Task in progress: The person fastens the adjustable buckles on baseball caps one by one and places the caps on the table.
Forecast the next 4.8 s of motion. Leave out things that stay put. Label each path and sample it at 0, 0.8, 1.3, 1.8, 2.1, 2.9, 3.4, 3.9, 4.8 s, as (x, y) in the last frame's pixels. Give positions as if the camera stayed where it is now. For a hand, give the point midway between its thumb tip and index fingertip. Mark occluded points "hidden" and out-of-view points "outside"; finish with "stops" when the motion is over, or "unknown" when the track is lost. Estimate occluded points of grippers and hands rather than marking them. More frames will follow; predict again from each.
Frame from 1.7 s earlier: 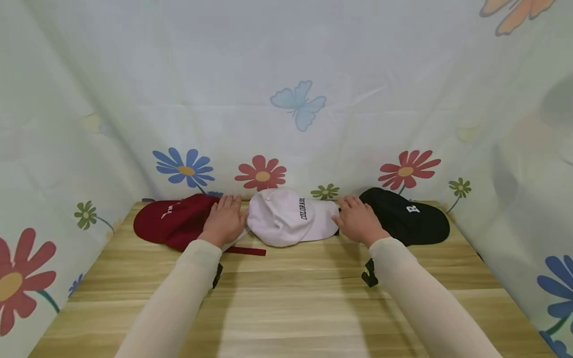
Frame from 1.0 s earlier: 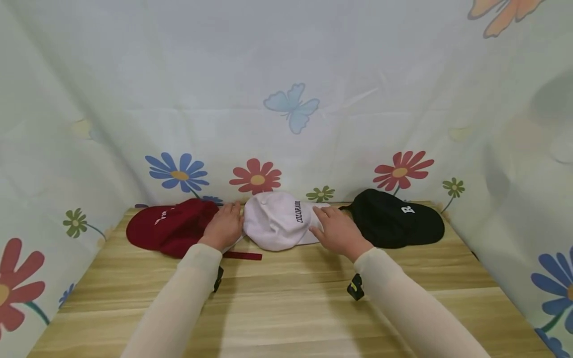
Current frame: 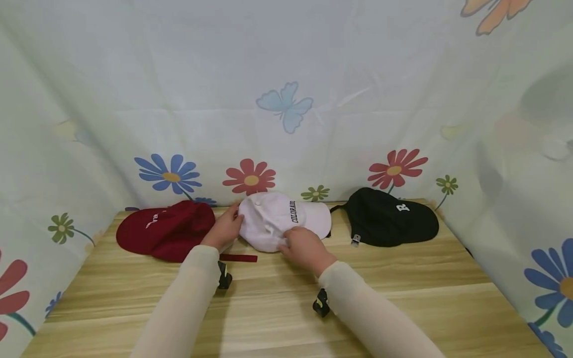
pale pink baseball cap: (280, 221) (280, 219) (285, 213) (289, 215) (293, 216) (304, 231) (306, 231) (308, 229) (306, 225)
left hand: (238, 206) (240, 210) (249, 212) (258, 217) (267, 222) (288, 241) (289, 236) (292, 233) (288, 231)
right hand: (278, 243) (276, 236) (292, 223) (307, 219) (315, 218) (326, 234) (329, 234) (318, 256) (306, 260)

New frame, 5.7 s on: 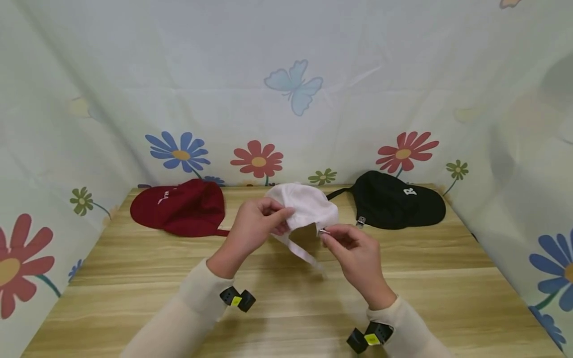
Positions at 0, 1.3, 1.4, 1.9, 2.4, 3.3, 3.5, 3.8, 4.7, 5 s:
pale pink baseball cap: (304, 205) (295, 199) (295, 197) (297, 193) (298, 183) stops
left hand: (287, 213) (283, 234) (281, 232) (271, 220) (262, 201) (267, 191) (265, 187) stops
right hand: (317, 233) (319, 222) (320, 221) (322, 219) (319, 207) (321, 195) stops

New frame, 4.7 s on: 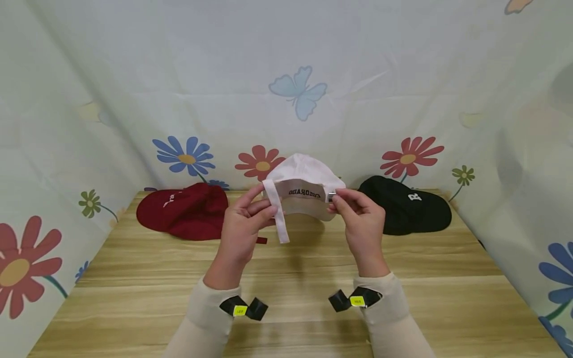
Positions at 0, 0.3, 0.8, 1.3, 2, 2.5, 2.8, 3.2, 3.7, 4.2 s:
right hand: (328, 193) (326, 195) (318, 197) (315, 199) (309, 205) (306, 208) stops

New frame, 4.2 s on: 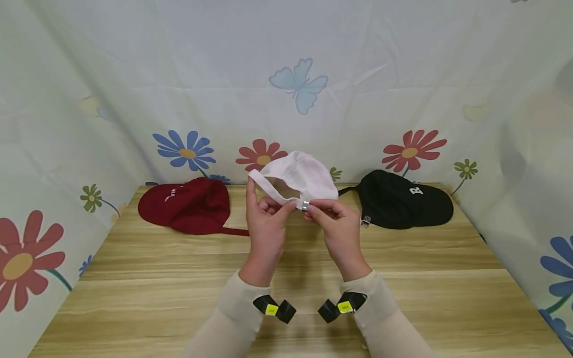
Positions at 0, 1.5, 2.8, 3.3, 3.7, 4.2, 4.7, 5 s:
left hand: (268, 185) (272, 190) (279, 190) stops
right hand: (303, 204) (302, 205) (302, 208) (302, 208) (302, 209) (305, 210) (304, 212) (307, 215)

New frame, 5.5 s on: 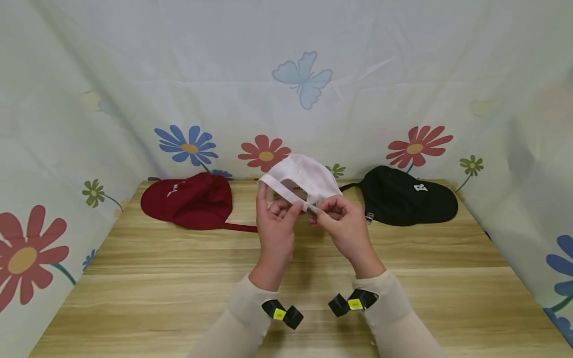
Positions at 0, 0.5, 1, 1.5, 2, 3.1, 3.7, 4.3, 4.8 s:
left hand: (278, 188) (275, 186) (276, 189) (278, 190) (272, 191) (271, 189) (265, 188) (265, 187) (266, 193)

